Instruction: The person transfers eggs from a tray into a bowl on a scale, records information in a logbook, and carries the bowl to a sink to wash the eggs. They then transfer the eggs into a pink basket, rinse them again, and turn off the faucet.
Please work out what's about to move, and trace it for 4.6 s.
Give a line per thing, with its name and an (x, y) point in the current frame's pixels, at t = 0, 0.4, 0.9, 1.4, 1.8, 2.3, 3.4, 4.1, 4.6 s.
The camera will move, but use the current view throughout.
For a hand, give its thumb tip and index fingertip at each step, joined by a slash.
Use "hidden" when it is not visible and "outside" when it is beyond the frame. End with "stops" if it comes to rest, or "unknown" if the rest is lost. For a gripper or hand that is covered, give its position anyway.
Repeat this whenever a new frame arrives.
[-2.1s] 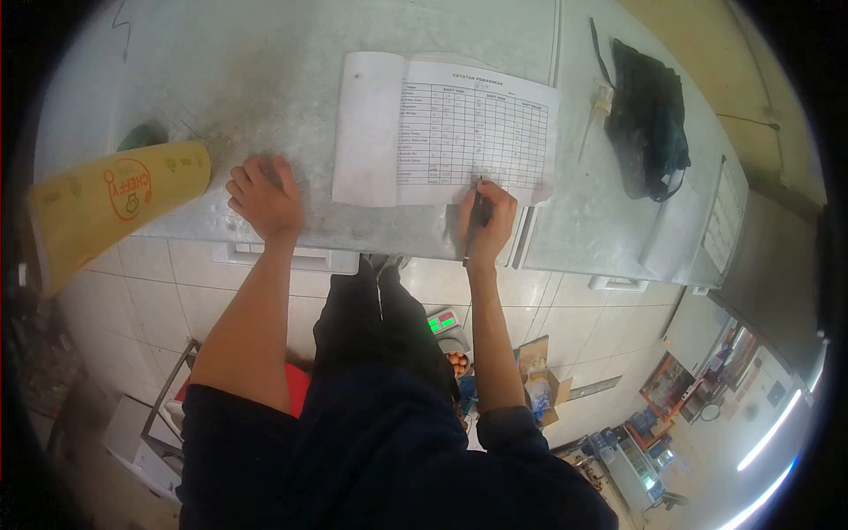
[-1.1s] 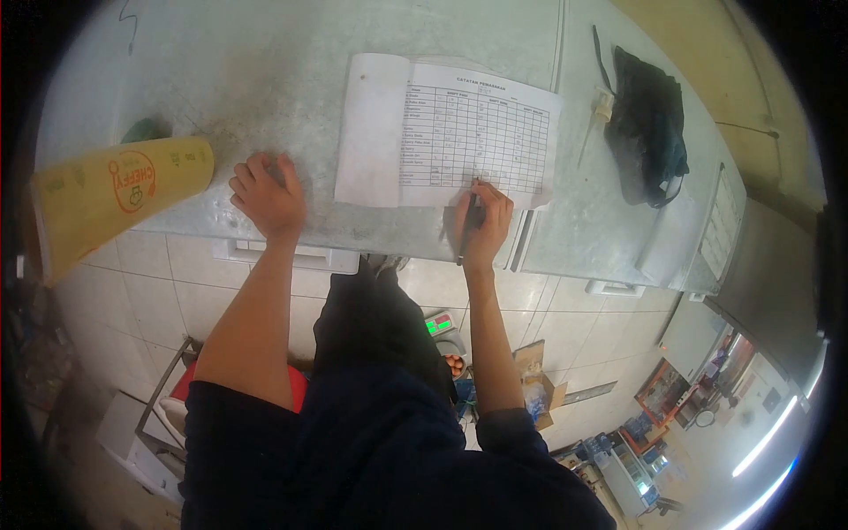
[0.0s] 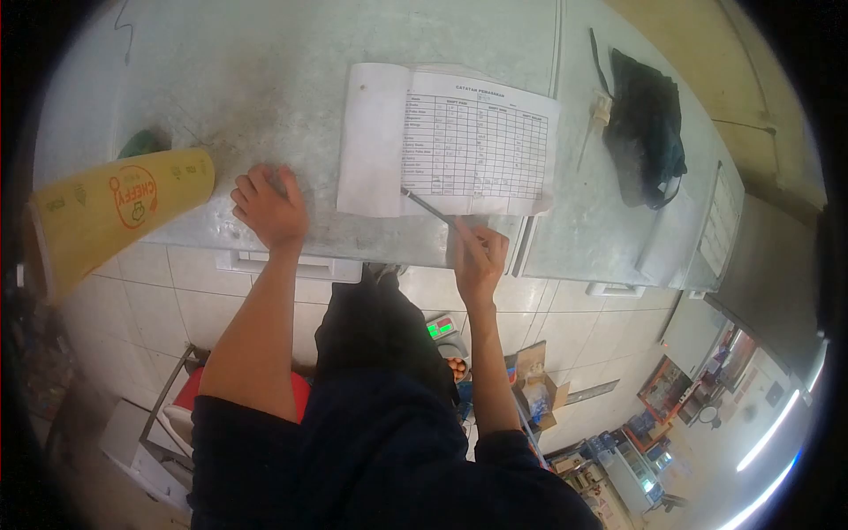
black pen: (432, 211) (436, 227) (446, 230) (446, 230) (446, 230) (439, 226) (526, 227) (532, 238) (405, 163)
right hand: (460, 239)/(459, 223) (464, 243)/(464, 230) (449, 485)/(436, 491) (541, 488)/(525, 500) outside (454, 237)/(453, 226) (521, 212)/(529, 214) (524, 227)/(533, 219) (452, 192)/(460, 159)

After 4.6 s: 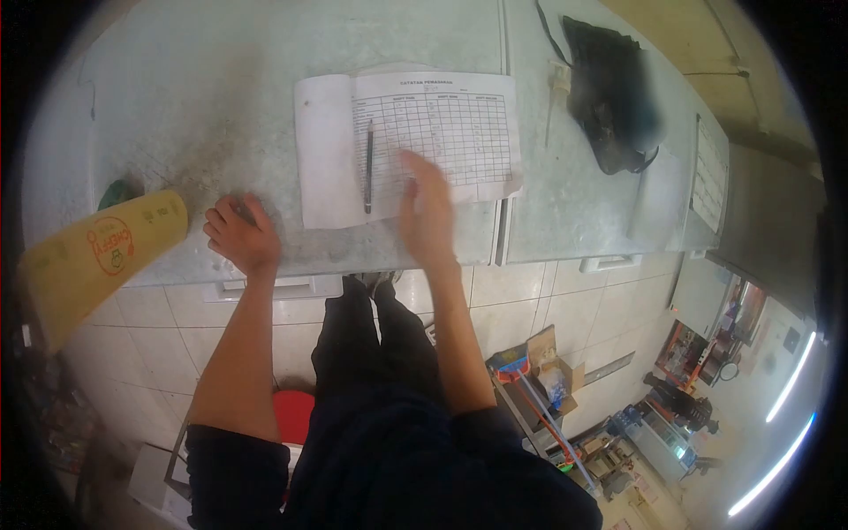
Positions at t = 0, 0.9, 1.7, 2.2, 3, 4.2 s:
white paper logbook: (408, 146) (378, 147) (412, 144) stops
right hand: (410, 189)/(410, 154) (291, 261)/(285, 254) (482, 218)/(498, 199) (469, 215)/(483, 193) (486, 187)/(527, 182) (490, 274)/(501, 268)

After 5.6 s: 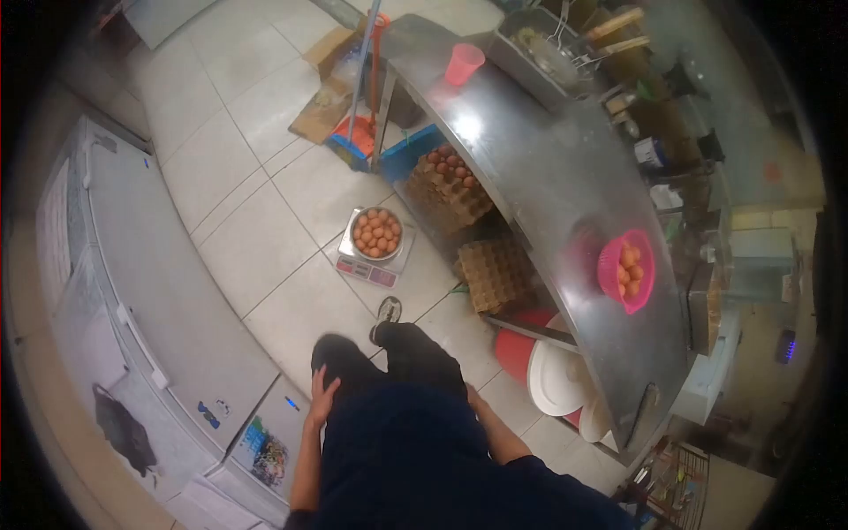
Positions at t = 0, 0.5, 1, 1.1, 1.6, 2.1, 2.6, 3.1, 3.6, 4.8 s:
metal bowl of eggs: (376, 233) (376, 233) (377, 234) (375, 235) (381, 293) (552, 360) (609, 377) (607, 438) (610, 494) outside
left hand: (338, 379)/(325, 365) (342, 231)/(338, 231) (356, 231)/(357, 220) (354, 231)/(356, 221) (342, 264)/(350, 254) (522, 326)/(535, 309) (610, 343)/(619, 337) (632, 419)/(630, 419) (626, 486)/(628, 482) outside
right hand: (451, 389)/(450, 386) (411, 259)/(414, 254) (397, 244)/(402, 240) (395, 245)/(399, 243) (412, 329)/(424, 328) (567, 404)/(573, 400) (602, 419)/(604, 417) (585, 463)/(581, 469) (603, 515)/(601, 512) outside

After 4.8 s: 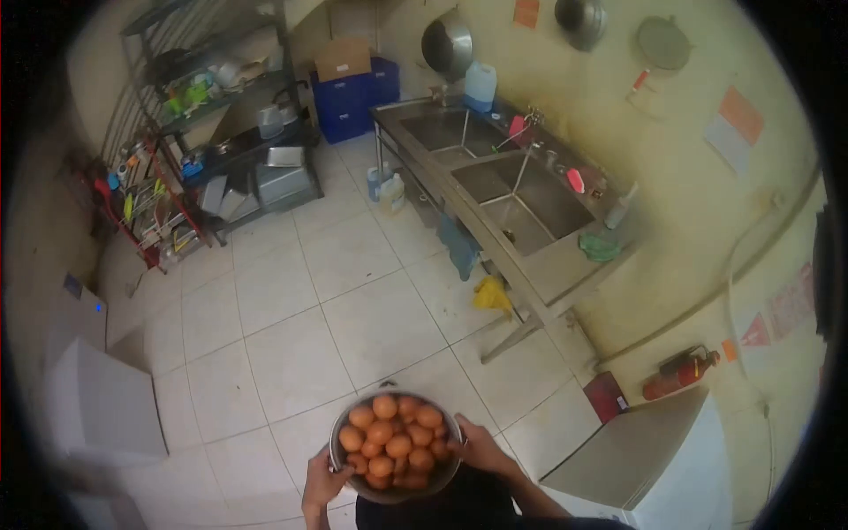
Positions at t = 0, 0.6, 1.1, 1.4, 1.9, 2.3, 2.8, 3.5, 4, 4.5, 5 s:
metal bowl of eggs: (395, 445) (385, 188) (435, 118) (457, 139) (469, 173) (480, 165) stops
flexible faucet hose with green nozzle: (511, 136) (511, 136) (511, 136) (511, 136) (511, 136) (511, 136) (511, 136) (515, 143) (520, 152) (523, 154) (524, 158)
left hand: (351, 465)/(346, 446) (358, 174)/(360, 166) (416, 101)/(419, 101) (444, 120)/(447, 122) (462, 154)/(464, 156) (467, 151)/(466, 149) (491, 159)/(492, 166) (469, 155)/(473, 148) (471, 162)/(479, 157) (479, 162)/(488, 160) (478, 155)/(487, 153)
right hand: (447, 442)/(453, 424) (418, 186)/(425, 181) (454, 115)/(459, 113) (470, 141)/(476, 142) (482, 178)/(489, 179) (532, 121)/(538, 127) (513, 132)/(518, 136) (498, 140)/(497, 146) (500, 148)/(500, 153) stops

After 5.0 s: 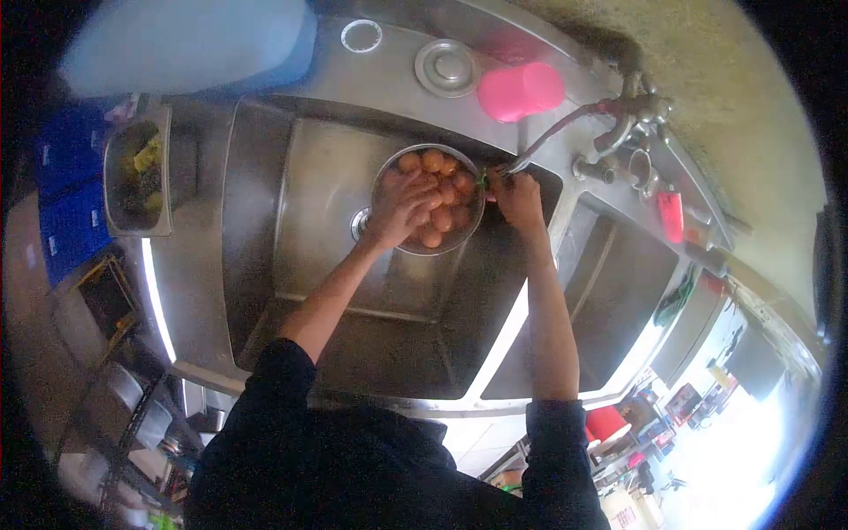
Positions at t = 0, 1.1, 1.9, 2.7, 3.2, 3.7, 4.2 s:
flexible faucet hose with green nozzle: (541, 140) (524, 149) (527, 137) (536, 142) (529, 144) stops
left hand: (423, 210)/(438, 188) (390, 213)/(394, 211) (439, 188)/(444, 189) (397, 220)/(395, 214) (397, 258)/(395, 254) (354, 275)/(355, 273) (355, 265)/(357, 264)
right hand: (489, 174)/(491, 173) (443, 187)/(452, 175) (466, 168)/(460, 165) (474, 183)/(470, 177) (436, 214)/(439, 208) (640, 198)/(653, 176) (634, 143)/(662, 119)

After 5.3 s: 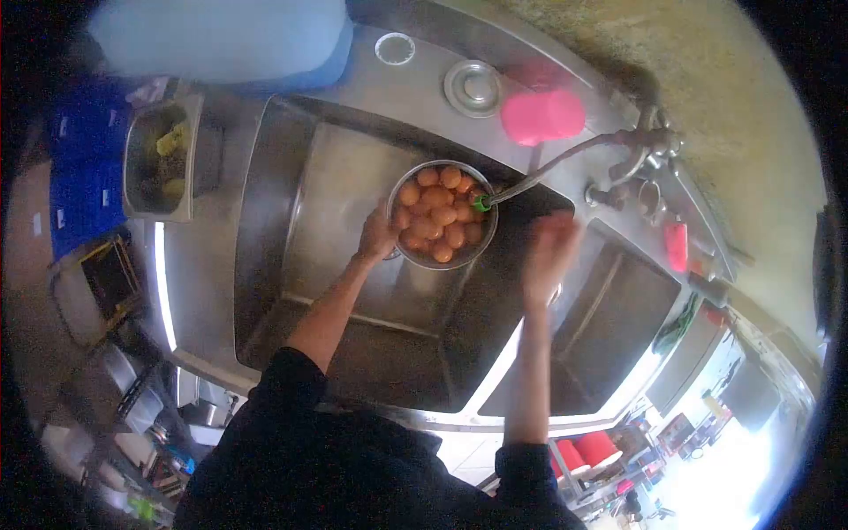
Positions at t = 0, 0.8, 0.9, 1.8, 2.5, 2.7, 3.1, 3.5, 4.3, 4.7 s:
metal bowl of eggs: (441, 215) (434, 218) (434, 218) (434, 218) (419, 240) (397, 278) (373, 395) (450, 503) (568, 505) (622, 489)
left hand: (408, 215)/(394, 200) (380, 253)/(372, 245) (378, 254)/(371, 245) (387, 227)/(375, 220) (381, 241)/(378, 225) (353, 278)/(351, 264) (307, 388)/(305, 368) (400, 517)/(401, 498) (578, 498)/(581, 491) (638, 481)/(640, 477)
right hand: (550, 222)/(559, 211) (621, 136)/(659, 159) (622, 135)/(660, 157) (531, 223)/(540, 216) (461, 249)/(465, 240) (443, 289)/(447, 286) (438, 415)/(446, 411) (488, 506)/(498, 497) (555, 516)/(552, 515) (604, 501)/(603, 499)

